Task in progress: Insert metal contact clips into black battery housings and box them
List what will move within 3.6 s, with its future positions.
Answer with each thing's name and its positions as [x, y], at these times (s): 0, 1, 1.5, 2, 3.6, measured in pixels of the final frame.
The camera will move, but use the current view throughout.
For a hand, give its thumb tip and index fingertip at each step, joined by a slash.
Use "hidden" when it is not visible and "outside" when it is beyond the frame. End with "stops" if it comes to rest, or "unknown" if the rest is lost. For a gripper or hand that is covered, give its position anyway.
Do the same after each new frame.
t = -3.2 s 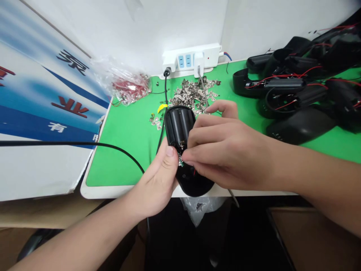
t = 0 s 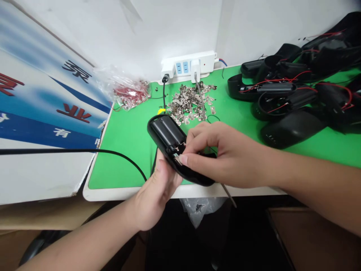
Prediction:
metal contact clip with red wire: [178, 158] [177, 157] [175, 160] [183, 150] [182, 165]
right hand: [183, 161]/[186, 176] [182, 159]/[191, 174] [181, 162]/[184, 169] [188, 154]/[190, 160] [189, 169]/[174, 163]

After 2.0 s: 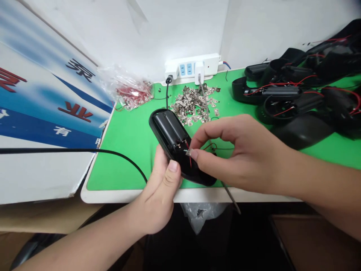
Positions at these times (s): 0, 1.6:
metal contact clip with red wire: [188, 152] [189, 167]
right hand: [193, 156]/[195, 162] [196, 172]/[180, 165]

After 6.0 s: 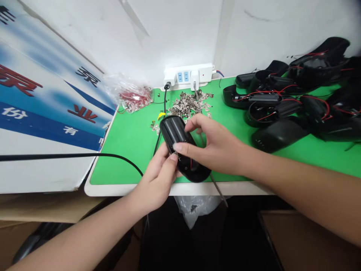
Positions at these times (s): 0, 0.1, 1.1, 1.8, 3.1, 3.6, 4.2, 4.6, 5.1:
black battery housing: [183, 149] [184, 151] [182, 140] [166, 147] [183, 161] [185, 162] [185, 163] [188, 174] [190, 173]
metal contact clip: hidden hidden hidden [184, 122] [184, 107] [174, 129] [177, 131] [179, 143] [180, 142]
left hand: [179, 152]/[184, 139] [180, 151]/[187, 143] [170, 138]/[184, 130] [172, 138]/[177, 141] [201, 169]/[197, 174] [202, 166]/[186, 172] [200, 167]/[185, 173] [181, 138]/[180, 155] [179, 142]/[182, 155]
right hand: [177, 146]/[186, 134] [178, 131]/[187, 128] [174, 134]/[173, 150] [183, 124]/[185, 117] [187, 114]/[184, 104] [184, 128]/[173, 134] [184, 136]/[176, 136] [181, 148]/[177, 143] [183, 144]/[186, 146]

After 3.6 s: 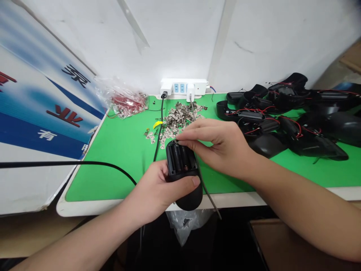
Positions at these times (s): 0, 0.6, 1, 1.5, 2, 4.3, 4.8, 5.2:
black battery housing: [184, 175] [184, 176] [188, 187] [189, 186] [192, 190] hidden hidden hidden
black battery housing: [257, 126] [257, 126] [257, 126] [257, 126] [257, 126] [257, 126] [255, 125] [267, 108]
metal contact clip: [176, 140] [177, 142] [179, 154] [178, 153] [181, 156] hidden hidden hidden
left hand: [203, 179]/[185, 186] [201, 180]/[184, 187] [180, 150]/[178, 166] [177, 153]/[180, 166] [179, 158]/[173, 176] unknown
right hand: [185, 140]/[174, 145] [184, 147]/[176, 147] [181, 160]/[176, 155] [182, 155]/[184, 157] [185, 158]/[190, 161] [257, 80]/[256, 87] [242, 139]/[229, 121] [248, 93]/[247, 79]

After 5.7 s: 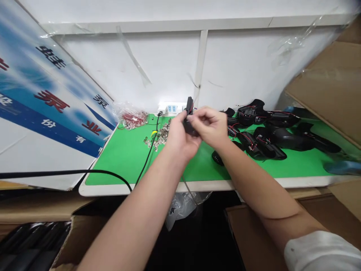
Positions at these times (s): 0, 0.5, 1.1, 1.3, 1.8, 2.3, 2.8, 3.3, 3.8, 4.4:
black battery housing: [191, 120] [128, 170] [124, 150] [139, 146] [163, 155] [162, 156] [162, 157] [162, 157] [171, 173] [173, 176]
metal contact clip: hidden hidden [157, 153] [160, 151] [168, 135] [164, 137] [162, 137] [162, 138] [163, 152] [166, 155]
left hand: [185, 112]/[195, 114] [127, 164]/[133, 169] [127, 146]/[131, 149] [143, 143]/[145, 151] [170, 155]/[163, 163] [169, 156]/[161, 164] [169, 156]/[161, 165] [168, 157]/[162, 165] [159, 151]/[157, 165] [162, 155]/[161, 168]
right hand: [191, 115]/[194, 122] [166, 149]/[165, 148] [157, 153]/[157, 154] [161, 150]/[162, 152] [169, 136]/[169, 126] [170, 138]/[163, 141] [166, 137]/[162, 140] [162, 139]/[164, 136] [163, 152]/[164, 156] [171, 156]/[166, 158]

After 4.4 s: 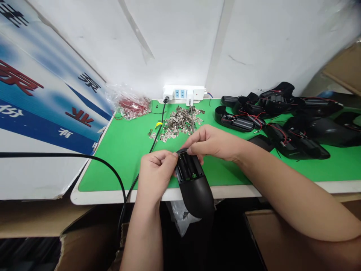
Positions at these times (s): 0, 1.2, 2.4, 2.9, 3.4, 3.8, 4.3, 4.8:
black battery housing: [194, 181] [192, 183] outside hidden hidden hidden hidden hidden
black battery housing: [261, 143] [261, 143] [261, 143] [261, 143] [258, 147] [247, 206] [170, 178] [171, 175]
left hand: [176, 153]/[175, 169] [173, 157]/[175, 167] outside unknown
right hand: [188, 154]/[182, 157] [189, 155]/[185, 158] [198, 125]/[196, 132] [252, 83]/[240, 94] [266, 155]/[247, 140] [263, 258]/[214, 257] [215, 150]/[202, 141] [176, 137]/[176, 140]

